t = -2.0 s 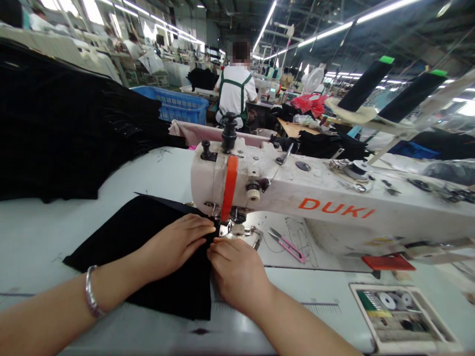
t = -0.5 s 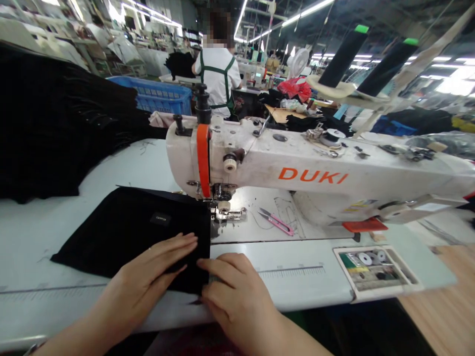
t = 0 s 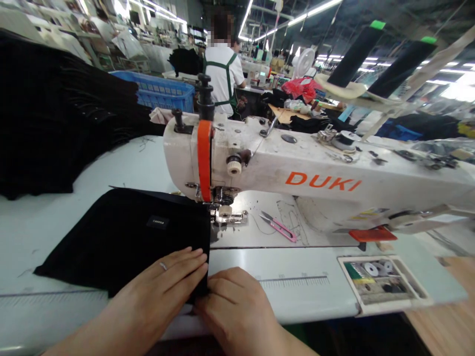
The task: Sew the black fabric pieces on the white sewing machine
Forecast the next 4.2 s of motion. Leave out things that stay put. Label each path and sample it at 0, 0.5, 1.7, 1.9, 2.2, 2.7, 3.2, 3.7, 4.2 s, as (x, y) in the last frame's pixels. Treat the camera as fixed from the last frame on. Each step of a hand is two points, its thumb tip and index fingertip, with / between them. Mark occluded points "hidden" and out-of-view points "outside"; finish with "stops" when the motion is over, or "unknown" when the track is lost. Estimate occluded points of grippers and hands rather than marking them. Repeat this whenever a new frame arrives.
black fabric piece with label: (134, 237) (136, 222) (141, 216) (141, 215) (145, 201) (146, 180) (147, 178) stops
left hand: (176, 290)/(208, 273) (183, 264)/(210, 256) (186, 267)/(202, 273) (189, 266)/(203, 269) (191, 245)/(203, 245) (199, 213)/(207, 218) (199, 210)/(206, 212) (199, 209)/(207, 211) (196, 204)/(202, 208)
right hand: (201, 296)/(193, 313) (196, 288)/(191, 289) (206, 281)/(200, 286) (206, 279)/(200, 270) (205, 271)/(201, 260) (215, 241)/(212, 235) (217, 236)/(211, 233) (219, 232)/(214, 234) (225, 225)/(222, 227)

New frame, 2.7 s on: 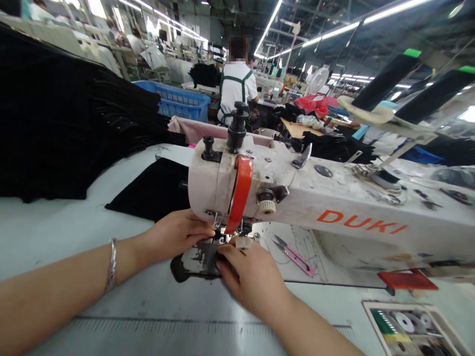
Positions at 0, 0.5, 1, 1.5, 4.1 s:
black fabric piece with label: (160, 192) (160, 189) (159, 189) (157, 189) (143, 324)
left hand: (209, 231)/(216, 235) (208, 226)/(215, 229) (208, 226)/(216, 228) (207, 220)/(211, 224) outside
right hand: (223, 264)/(220, 257) (225, 259)/(220, 254) (228, 255)/(222, 257) (236, 247)/(231, 249) outside

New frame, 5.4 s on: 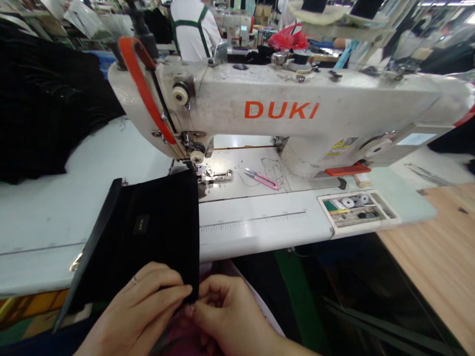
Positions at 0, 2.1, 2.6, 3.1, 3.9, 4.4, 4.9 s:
black fabric piece with label: (147, 242) hidden hidden (150, 193) (145, 164) (142, 150) (138, 148)

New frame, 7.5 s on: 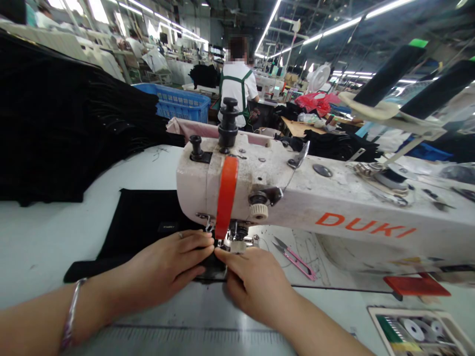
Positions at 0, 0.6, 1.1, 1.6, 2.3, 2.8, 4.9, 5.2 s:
black fabric piece with label: (145, 229) (155, 212) (151, 215) (152, 214) (156, 207) (157, 207) hidden hidden
left hand: (200, 264)/(215, 253) (198, 251)/(204, 252) (203, 257)/(212, 254) (207, 249)/(214, 251) (207, 234)/(212, 241) (208, 232)/(210, 241) (53, 125)/(53, 113) outside
right hand: (233, 275)/(214, 258) (228, 256)/(239, 265) (226, 267)/(227, 268) (223, 260)/(217, 261) (227, 250)/(218, 252) (226, 248)/(217, 247) unknown

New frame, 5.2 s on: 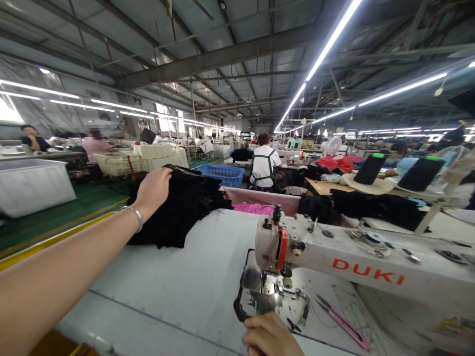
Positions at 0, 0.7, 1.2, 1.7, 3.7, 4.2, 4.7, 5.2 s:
black fabric piece with label: (171, 188) (184, 342) outside outside outside outside outside (210, 290)
left hand: (182, 179)/(180, 174) (224, 348)/(226, 308) outside/(228, 336) outside/(217, 349) unknown

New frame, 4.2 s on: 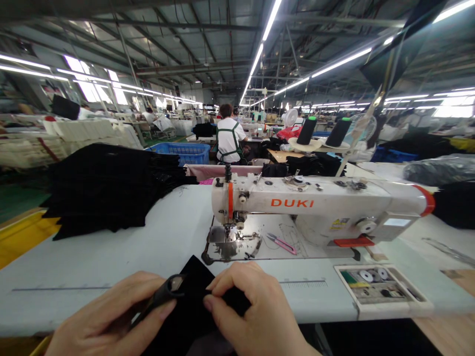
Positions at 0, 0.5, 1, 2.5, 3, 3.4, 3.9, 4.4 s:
black fabric piece with label: (187, 314) (146, 324) (178, 254) (184, 257) (184, 255) (183, 254) (185, 252) (187, 250)
right hand: (214, 301)/(213, 302) (195, 333)/(169, 338) (222, 251)/(221, 253) (228, 261)/(225, 262) (227, 262)/(225, 264) (248, 260)/(235, 259) (233, 264)/(240, 263) (226, 291)/(227, 301)

